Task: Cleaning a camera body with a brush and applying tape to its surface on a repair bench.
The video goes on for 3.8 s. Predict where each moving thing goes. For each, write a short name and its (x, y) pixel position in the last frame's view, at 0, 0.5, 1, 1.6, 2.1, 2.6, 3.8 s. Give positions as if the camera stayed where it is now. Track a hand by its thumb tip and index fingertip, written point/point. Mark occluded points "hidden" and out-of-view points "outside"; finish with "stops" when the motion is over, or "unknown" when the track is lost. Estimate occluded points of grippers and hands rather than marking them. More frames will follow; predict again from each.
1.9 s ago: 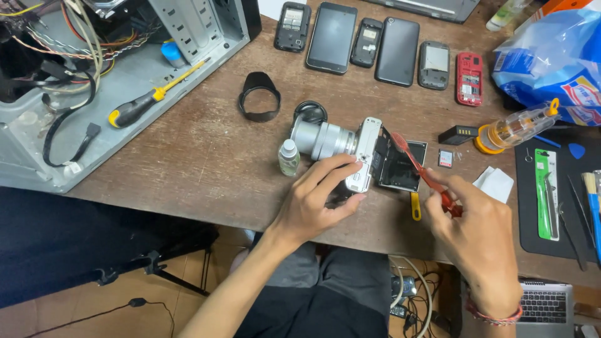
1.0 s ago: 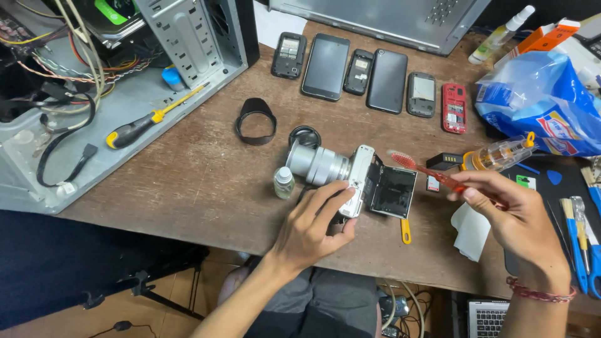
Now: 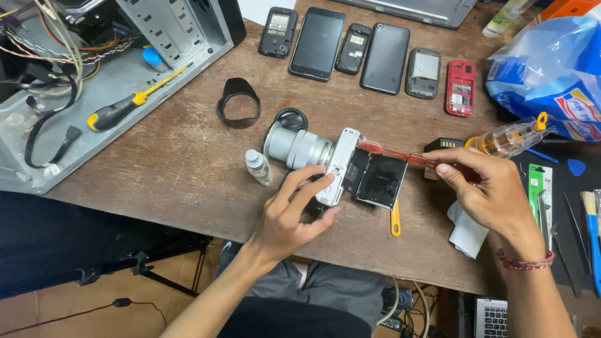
red toothbrush: (413, 159) (424, 153) (442, 122) (443, 112) (445, 119) (424, 158) (423, 165)
right hand: (438, 168)/(427, 158) (457, 167)/(442, 156) (491, 93)/(455, 119) (487, 74)/(460, 102) (515, 128)/(464, 118) (465, 178)/(449, 160) (454, 182)/(444, 168)

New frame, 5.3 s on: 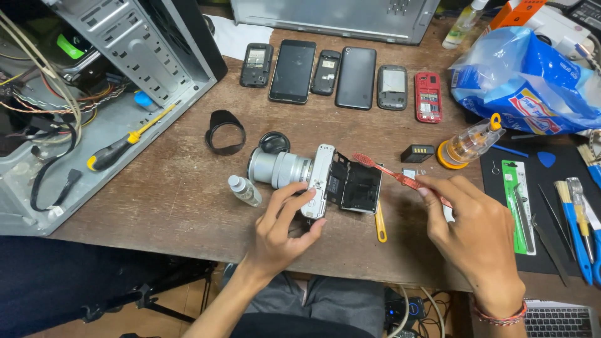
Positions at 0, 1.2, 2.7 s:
red toothbrush: (400, 177) (387, 181) (394, 188)
right hand: (427, 192)/(418, 182) (406, 210)/(399, 187) (397, 215)/(395, 203)

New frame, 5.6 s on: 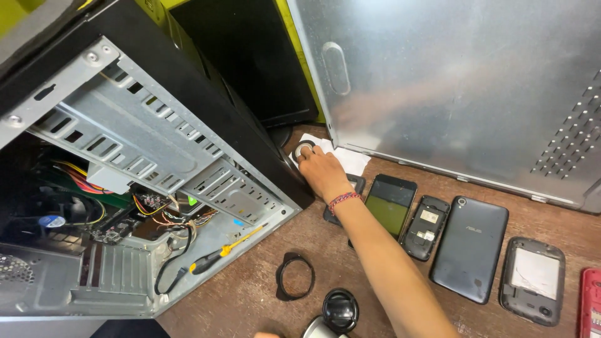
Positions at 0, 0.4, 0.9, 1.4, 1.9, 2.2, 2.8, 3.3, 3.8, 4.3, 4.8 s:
roll of black tape: (304, 150) (306, 158) (314, 139) (302, 138) (313, 209) (326, 277) outside outside outside outside outside
right hand: (313, 170)/(304, 162) (316, 168)/(309, 156) (321, 145)/(316, 135) (297, 145)/(300, 144) (321, 202)/(308, 212) (337, 277)/(321, 267) outside outside outside outside outside

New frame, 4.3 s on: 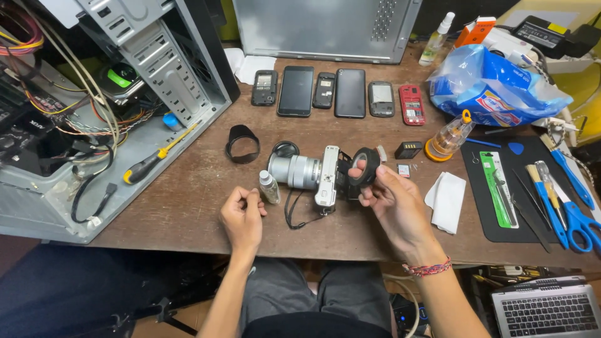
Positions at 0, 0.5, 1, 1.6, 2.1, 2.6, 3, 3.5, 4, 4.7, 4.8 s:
roll of black tape: (363, 167) (375, 186) (368, 220) (357, 218) (352, 219) stops
blue-handled scissors: (571, 210) (571, 210) (571, 210) (571, 210) (571, 210) (571, 210) (582, 218) outside (457, 186) (358, 216) (353, 214)
left hand: (254, 191)/(258, 202) (259, 213)/(260, 234) (324, 213)/(314, 232) (326, 213)/(316, 230) (331, 219)/(313, 240) (331, 225)/(318, 242) (334, 228)/(323, 245) (328, 226)/(318, 241) (334, 224)/(322, 239) (323, 226)/(314, 236) (319, 226)/(317, 227)
right hand: (377, 169)/(358, 161) (377, 195)/(369, 180) (362, 237)/(366, 225) (356, 234)/(356, 224) (382, 218)/(383, 211) (567, 229)/(564, 220) (581, 242)/(588, 232) outside (455, 218)/(438, 197) (352, 250)/(367, 235) (349, 246)/(366, 228)

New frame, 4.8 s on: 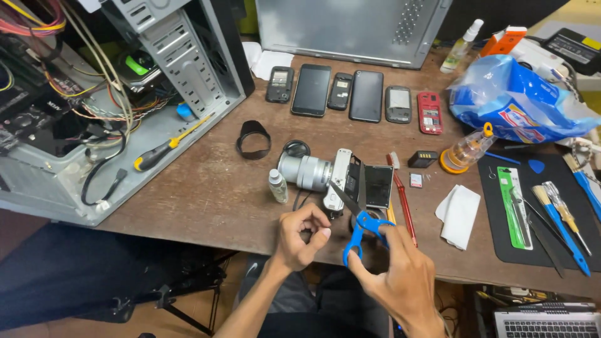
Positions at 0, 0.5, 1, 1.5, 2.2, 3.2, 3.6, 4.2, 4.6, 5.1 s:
roll of black tape: (360, 223) (366, 220) (373, 235) (379, 236) (375, 238) (372, 241) (372, 244) (361, 237) (359, 218) (365, 228)
blue-handled scissors: (362, 220) (407, 216) (416, 215) (417, 206) (412, 208) (402, 217) (401, 227) (398, 215) (431, 199) (431, 195)
left hand: (328, 229)/(325, 229) (366, 248)/(376, 234) (377, 244)/(379, 225) (363, 230)/(370, 219) (365, 207)/(365, 209) (365, 210)/(362, 216) (364, 200)/(363, 207) (350, 205)/(353, 193) (361, 239)/(361, 188) (356, 252)/(368, 200)
right hand: (356, 252)/(375, 235) (386, 241)/(404, 252) (390, 242)/(398, 242) (383, 225)/(391, 231) (377, 230)/(385, 234) (369, 232)/(376, 236) (364, 234)/(370, 241) (362, 227)/(371, 228) (387, 220)/(394, 216) (380, 214)/(395, 214)

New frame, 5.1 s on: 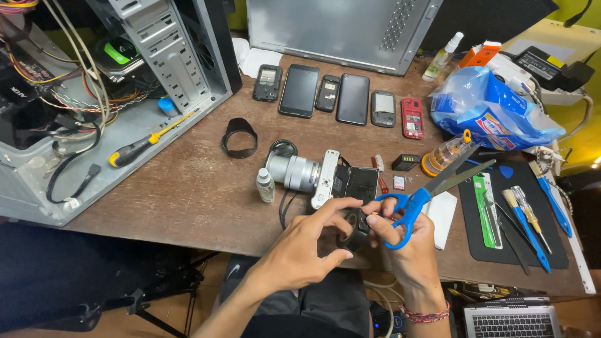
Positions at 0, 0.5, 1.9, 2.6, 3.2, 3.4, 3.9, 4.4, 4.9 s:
roll of black tape: (353, 230) (353, 231) (341, 240) (334, 231) (336, 232) (335, 236) (334, 252) (335, 252) (345, 248)
blue-handled scissors: (419, 198) (419, 194) (401, 259) (396, 246) (421, 210) (426, 192) (431, 194) (439, 191) (438, 187)
left hand: (349, 254)/(360, 202) (345, 256)/(363, 204) (355, 208)/(350, 217) (351, 203)/(341, 201) (348, 197)/(348, 199) (356, 205)/(350, 206) (361, 223)/(356, 214) (359, 221)/(359, 215) (365, 213)/(363, 210)
right hand: (370, 217)/(384, 216) (370, 215)/(388, 217) (397, 300)/(441, 291) (399, 285)/(432, 286) (409, 243)/(415, 247) (388, 220)/(399, 226) (374, 223)/(398, 222) (380, 213)/(406, 217) (381, 204)/(400, 211)

